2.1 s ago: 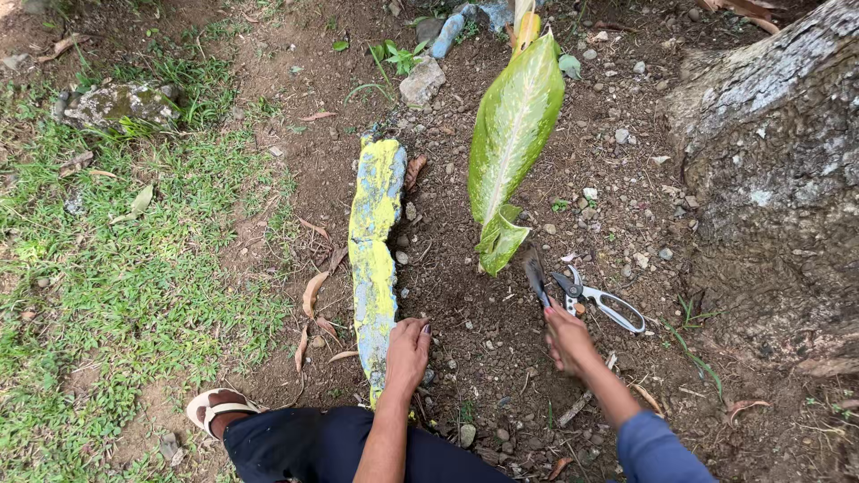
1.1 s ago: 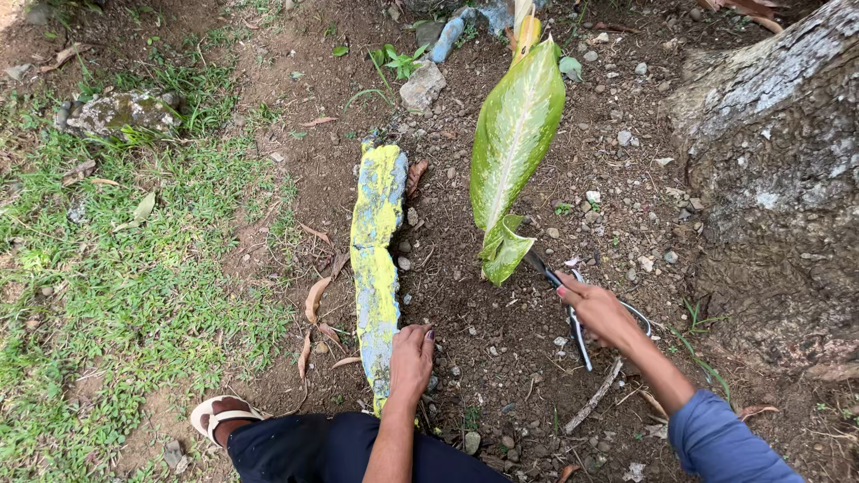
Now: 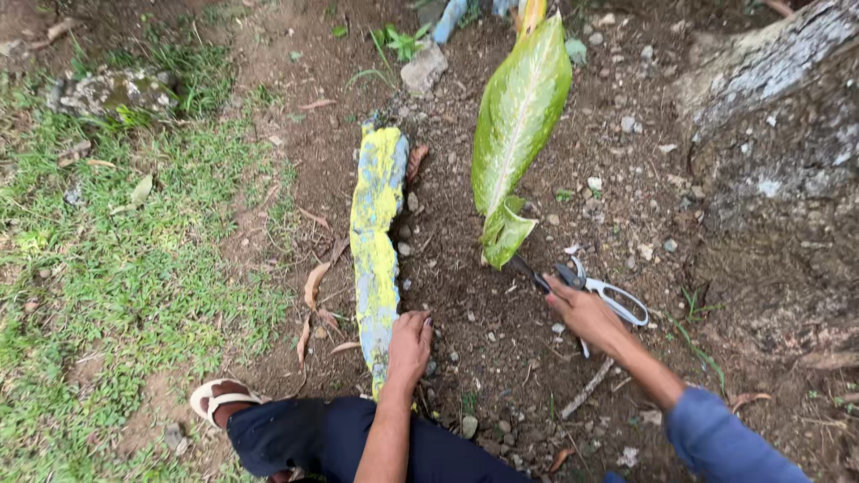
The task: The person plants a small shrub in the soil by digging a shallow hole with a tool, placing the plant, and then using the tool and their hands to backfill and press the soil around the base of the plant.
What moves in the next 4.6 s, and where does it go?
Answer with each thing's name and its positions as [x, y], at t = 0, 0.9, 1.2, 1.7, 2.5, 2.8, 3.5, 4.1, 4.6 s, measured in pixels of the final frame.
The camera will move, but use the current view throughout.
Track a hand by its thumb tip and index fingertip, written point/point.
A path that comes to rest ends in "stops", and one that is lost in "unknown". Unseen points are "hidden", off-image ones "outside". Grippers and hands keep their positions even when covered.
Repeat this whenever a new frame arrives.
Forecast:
wooden-handled digging knife: [542, 284] [548, 354] [535, 325] [545, 308] [537, 307] [549, 295] [534, 334] [598, 332] [561, 316]
right hand: [557, 303]/[556, 281] [552, 365]/[550, 345] [535, 337]/[526, 329] [546, 325]/[548, 313] [542, 324]/[547, 298] [552, 298]/[547, 283] [531, 346]/[530, 331] [626, 347]/[621, 336] [576, 328]/[567, 317]

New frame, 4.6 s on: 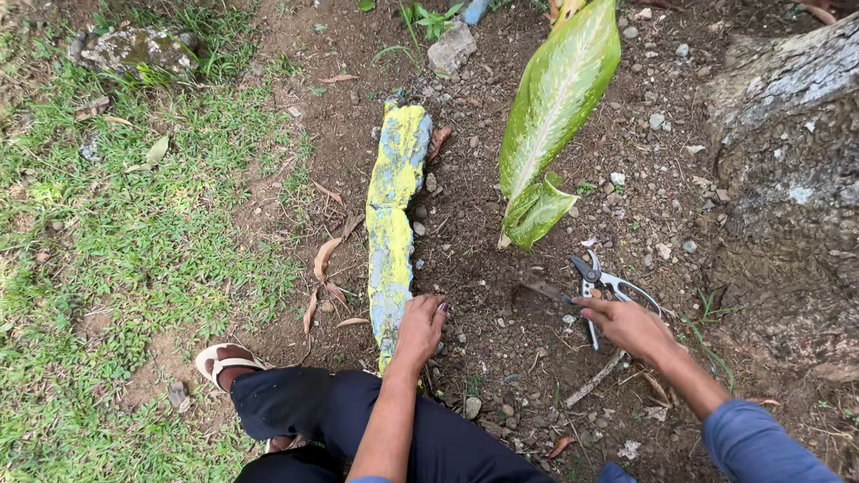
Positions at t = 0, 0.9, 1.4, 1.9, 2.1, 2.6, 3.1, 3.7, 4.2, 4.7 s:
wooden-handled digging knife: [573, 303] [610, 310] [575, 304] [561, 325] [575, 326] [544, 312] [503, 330] [477, 325] [462, 316] [476, 336]
right hand: [587, 316]/[578, 304] [614, 319]/[610, 307] [596, 314]/[587, 304] [571, 342]/[562, 331] [584, 339]/[579, 327] [555, 317]/[543, 311] [514, 343]/[507, 330] [485, 336]/[482, 327] [473, 333]/[470, 319] [481, 336]/[478, 318]

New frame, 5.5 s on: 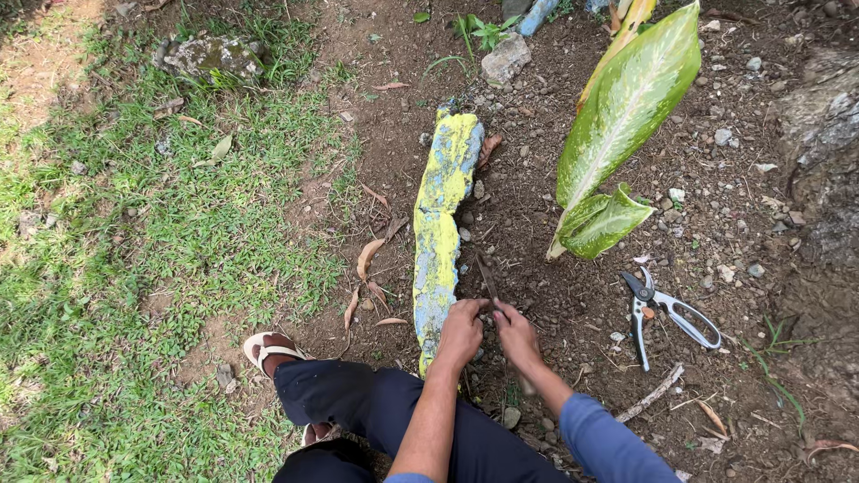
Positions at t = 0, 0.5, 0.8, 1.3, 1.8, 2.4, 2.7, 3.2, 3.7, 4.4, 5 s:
wooden-handled digging knife: [495, 306] [520, 324] [533, 340] [476, 312] stops
right hand: [497, 313]/[496, 298] [521, 341]/[514, 326] [533, 346]/[535, 331] [501, 250]/[502, 244] [503, 240]/[496, 234] [487, 191]/[479, 184] [483, 237]/[482, 223] [498, 241]/[499, 238] [476, 214]/[481, 204] [522, 224]/[524, 219] [549, 350]/[568, 326]

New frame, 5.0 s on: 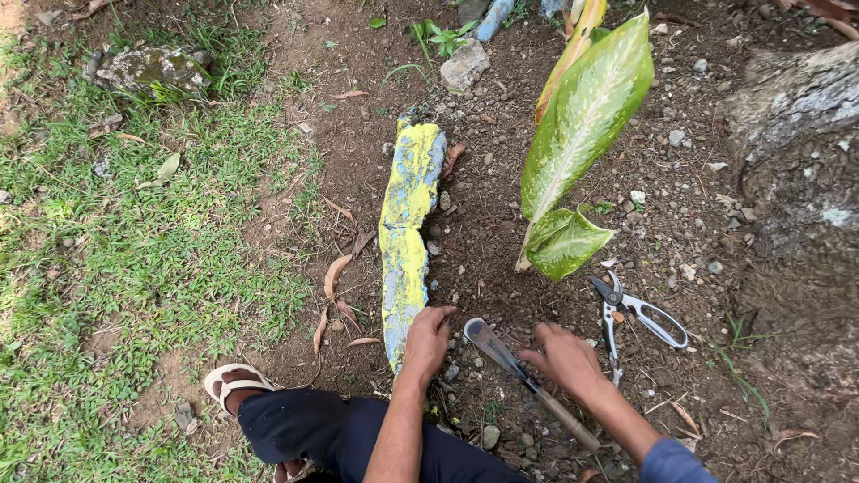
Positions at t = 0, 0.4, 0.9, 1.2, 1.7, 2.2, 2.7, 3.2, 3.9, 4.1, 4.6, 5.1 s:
wooden-handled digging knife: [526, 380] [532, 375] [582, 364] [586, 351] [583, 371] [555, 351] [533, 360] [578, 345] [610, 353] [572, 328] [576, 292] [582, 278]
left hand: [448, 328]/[455, 311] [447, 336]/[446, 299] [449, 333]/[450, 307] [447, 331]/[449, 306] [447, 333]/[448, 307] [448, 335]/[452, 308] [448, 332]/[452, 306] [447, 331]/[453, 305] [492, 326]/[482, 294] [502, 319]/[469, 296] [489, 334]/[461, 298] [491, 349]/[465, 310]
right hand: [522, 357]/[538, 331] [540, 397]/[541, 374] [608, 377]/[596, 363] [603, 374]/[591, 356] [597, 381]/[582, 365] [558, 352]/[552, 343] [537, 373]/[533, 357] [594, 357]/[576, 338] [615, 357]/[606, 335] [568, 341]/[583, 313] [576, 299]/[585, 282] [585, 290]/[584, 275]

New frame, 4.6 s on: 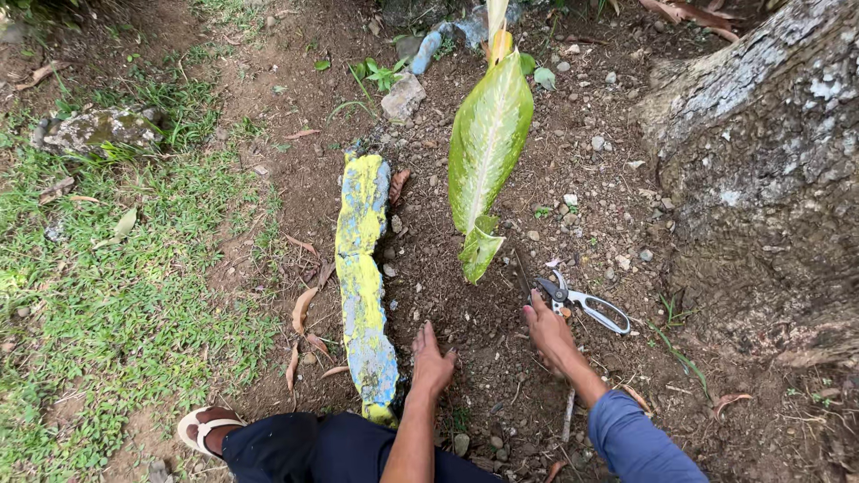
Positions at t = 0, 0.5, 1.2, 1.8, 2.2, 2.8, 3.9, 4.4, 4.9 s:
wooden-handled digging knife: [529, 301] [530, 286] [531, 310] [536, 350] [546, 384] [577, 355] [561, 364] [544, 361] [520, 393]
left hand: [453, 351]/[423, 319] [457, 366]/[429, 331] [457, 359]/[428, 324] [466, 358]/[437, 321] [460, 362]/[431, 325] [457, 360]/[428, 329] [457, 364]/[434, 336] stops
right hand: [530, 308]/[537, 290] [535, 298]/[534, 283] [526, 322]/[534, 303] [535, 355]/[541, 339] [542, 379]/[543, 357] [588, 373]/[577, 344] [564, 380]/[557, 361] [547, 375]/[537, 357] [527, 400]/[523, 378]

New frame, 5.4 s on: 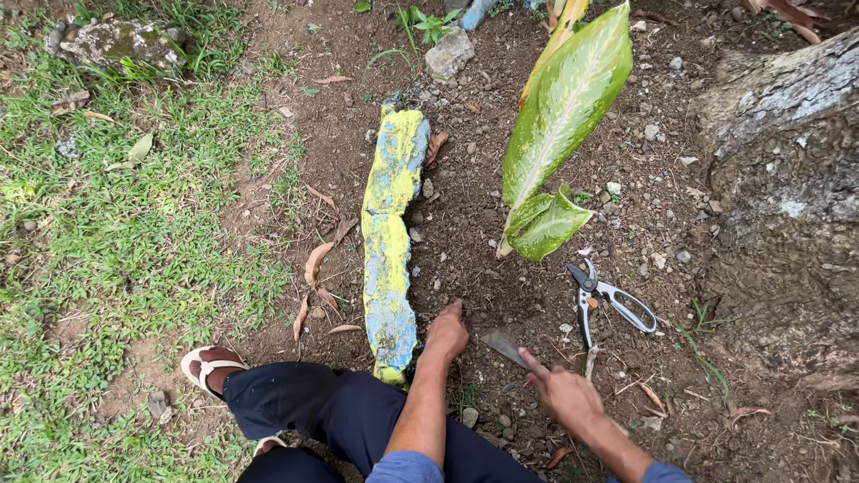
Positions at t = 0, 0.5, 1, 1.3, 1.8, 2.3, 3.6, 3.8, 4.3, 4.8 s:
wooden-handled digging knife: [532, 365] [549, 353] [525, 345] [513, 357] [554, 348] [540, 346] [567, 354] [582, 371] [554, 336] [550, 313]
left hand: [444, 327]/[455, 298] [442, 326]/[449, 295] [436, 326]/[443, 302] [440, 315]/[437, 288] [452, 308]/[446, 281] [450, 321]/[447, 293] [457, 326]/[457, 299] [456, 324]/[456, 297] [454, 326]/[452, 301] [453, 329]/[448, 305]
right hand: [529, 377]/[523, 352] [548, 364]/[539, 345] [528, 350]/[519, 336] [512, 370]/[507, 348] [554, 362]/[546, 341] [538, 351]/[529, 334] [562, 364]/[560, 339] [589, 371]/[580, 352] [552, 349]/[557, 322] [549, 328]/[551, 300]

